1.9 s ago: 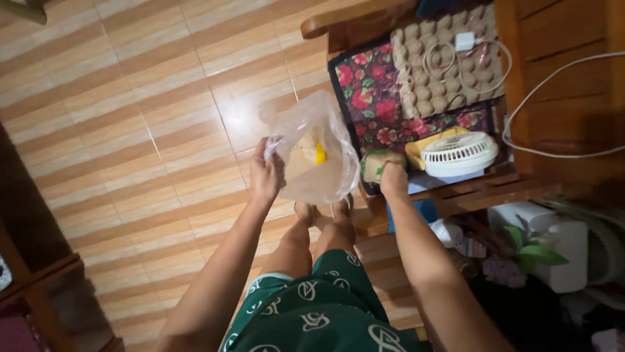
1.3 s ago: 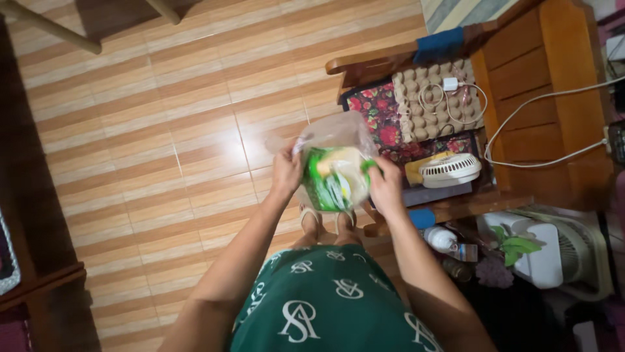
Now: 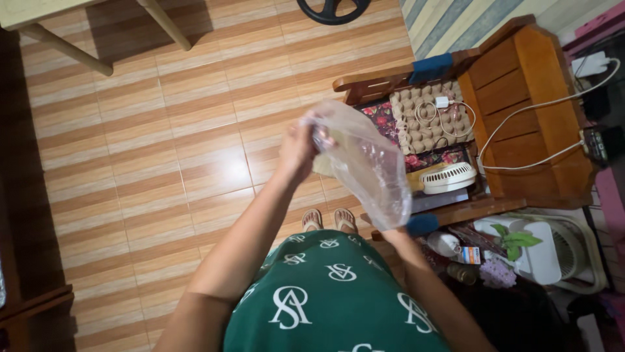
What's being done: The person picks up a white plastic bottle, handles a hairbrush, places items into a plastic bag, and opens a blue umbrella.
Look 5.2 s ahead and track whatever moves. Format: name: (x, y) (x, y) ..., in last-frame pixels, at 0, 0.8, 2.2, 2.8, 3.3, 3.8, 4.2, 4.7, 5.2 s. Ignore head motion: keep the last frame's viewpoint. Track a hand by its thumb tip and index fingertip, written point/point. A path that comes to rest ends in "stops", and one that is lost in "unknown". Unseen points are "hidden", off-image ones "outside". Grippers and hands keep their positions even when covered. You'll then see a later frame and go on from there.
clear plastic bag: (363, 166) (314, 145) (397, 78) (464, 95) (417, 58) (425, 72) (429, 79) (427, 85) (415, 96)
green-printed bread bag: (330, 158) (347, 186) (412, 139) (414, 137) (416, 123) (401, 135) (396, 128) (405, 113) (406, 117)
yellow-labeled food packet: (339, 132) hidden hidden hidden hidden (389, 84) (389, 76) (412, 58) (393, 65)
left hand: (312, 115)/(329, 114) (324, 155)/(313, 135) (421, 95)/(422, 89) (430, 80)/(429, 90) (411, 95)/(414, 103) (410, 102)/(393, 111) (409, 107)/(405, 112) (410, 97)/(411, 87) (408, 100)/(415, 86)
right hand: (354, 172)/(358, 155) (337, 148)/(346, 121) (419, 65)/(426, 53) (442, 103)/(453, 92) (434, 92)/(451, 72) (426, 93)/(433, 86) (428, 93)/(429, 85) (421, 98)/(428, 91) (412, 103)/(414, 101)

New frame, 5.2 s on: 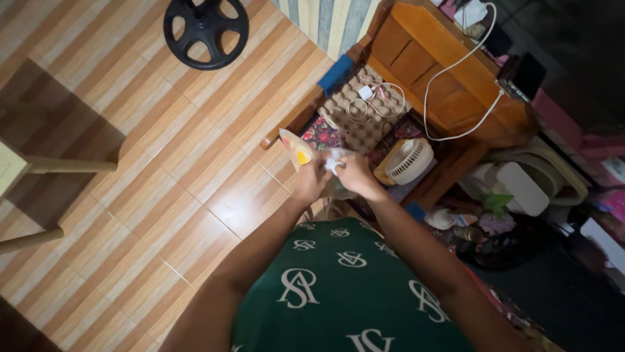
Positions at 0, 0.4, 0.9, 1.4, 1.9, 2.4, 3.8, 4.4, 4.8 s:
clear plastic bag: (334, 159) (329, 153) (339, 149) (341, 130) (319, 127) (340, 139) hidden hidden hidden
green-printed bread bag: (337, 188) (328, 178) (336, 170) (355, 149) (339, 139) (347, 151) (322, 118) (329, 127) (329, 127)
yellow-labeled food packet: (298, 149) (288, 145) (298, 135) (309, 128) (324, 158) (322, 123) (301, 137) (307, 145) (307, 145)
left hand: (331, 171)/(328, 156) (324, 159)/(317, 145) (331, 154)/(336, 145) (339, 136)/(337, 134) (317, 142)/(321, 140) (335, 142)/(341, 131) (318, 137)/(306, 116) (352, 151)/(356, 133) (369, 212)/(379, 199)
right hand: (336, 165)/(336, 160) (333, 158)/(334, 150) (345, 151)/(342, 148) (366, 140)/(375, 132) (356, 137)/(365, 134) (350, 161)/(358, 156) (326, 131)/(323, 131) (377, 181)/(371, 182) (404, 227)/(397, 227)

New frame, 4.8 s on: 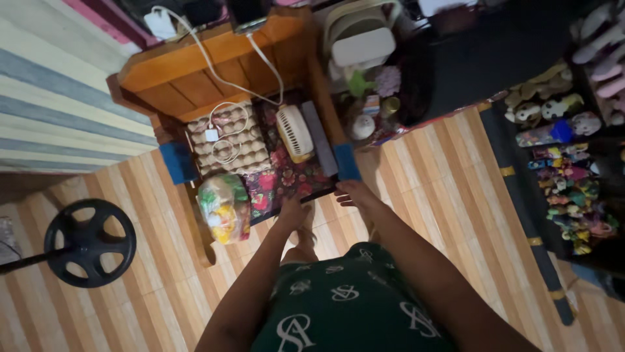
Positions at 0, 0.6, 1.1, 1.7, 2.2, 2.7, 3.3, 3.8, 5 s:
dark hairbrush: hidden hidden hidden (470, 11) (426, 73) (377, 191) (322, 223) (376, 166) outside
left hand: (309, 207)/(303, 191) (443, 152)/(443, 138) (454, 41)/(445, 34) (464, 17)/(440, 14) (440, 80)/(421, 82) (387, 197)/(373, 195) (334, 235)/(325, 228) (371, 174)/(369, 172) outside
right hand: (339, 184)/(337, 187) (481, 128)/(473, 125) (491, 53)/(484, 51) (495, 18)/(488, 8) (460, 78)/(447, 74) (388, 193)/(377, 194) (334, 228)/(325, 229) (387, 177)/(386, 166) outside

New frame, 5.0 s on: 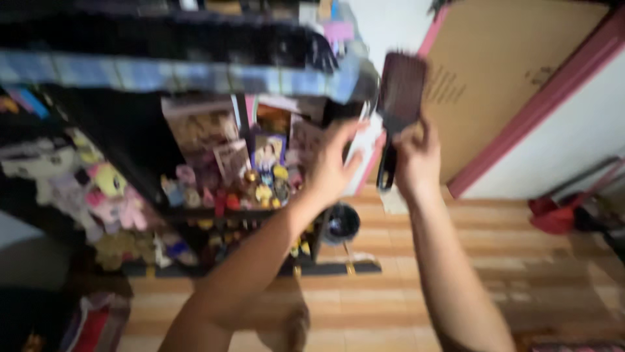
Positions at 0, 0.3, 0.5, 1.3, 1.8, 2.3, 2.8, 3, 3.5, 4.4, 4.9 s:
dark hairbrush: (399, 103) outside (345, 2) (334, 13) hidden hidden hidden hidden hidden hidden hidden
left hand: (359, 152)/(363, 125) outside outside (331, 22)/(335, 4) (304, 109)/(295, 89) outside outside outside outside outside outside
right hand: (400, 136)/(417, 107) (355, 13)/(361, 6) (335, 10)/(340, 18) (342, 23)/(342, 20) (321, 96)/(314, 88) (254, 300)/(229, 309) outside outside outside outside outside

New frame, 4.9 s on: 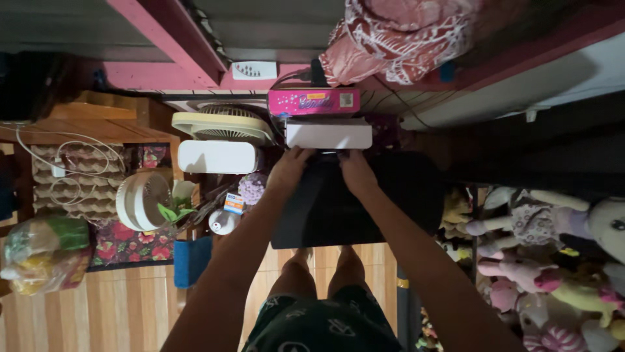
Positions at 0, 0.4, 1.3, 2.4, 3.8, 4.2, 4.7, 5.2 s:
blue cloth: (192, 261) (192, 261) (192, 261) (192, 261) (70, 341) outside outside outside
left hand: (306, 164)/(313, 151) (298, 164)/(297, 164) (315, 191)/(316, 177) (197, 332)/(200, 328) outside/(74, 351) outside outside outside
right hand: (343, 157)/(348, 148) (343, 170)/(342, 158) (346, 175)/(343, 167) (251, 272)/(244, 270) outside/(47, 345) outside outside outside

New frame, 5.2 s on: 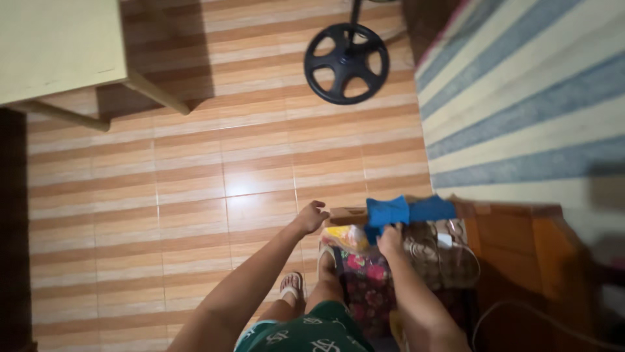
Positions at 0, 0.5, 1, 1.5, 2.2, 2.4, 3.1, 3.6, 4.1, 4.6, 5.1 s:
left hand: (329, 214)/(322, 204) (271, 185)/(271, 176) (174, 78)/(183, 74) outside outside outside outside outside outside outside outside
right hand: (377, 232)/(383, 216) (305, 190)/(307, 185) (196, 87)/(199, 81) outside outside outside outside outside outside outside outside

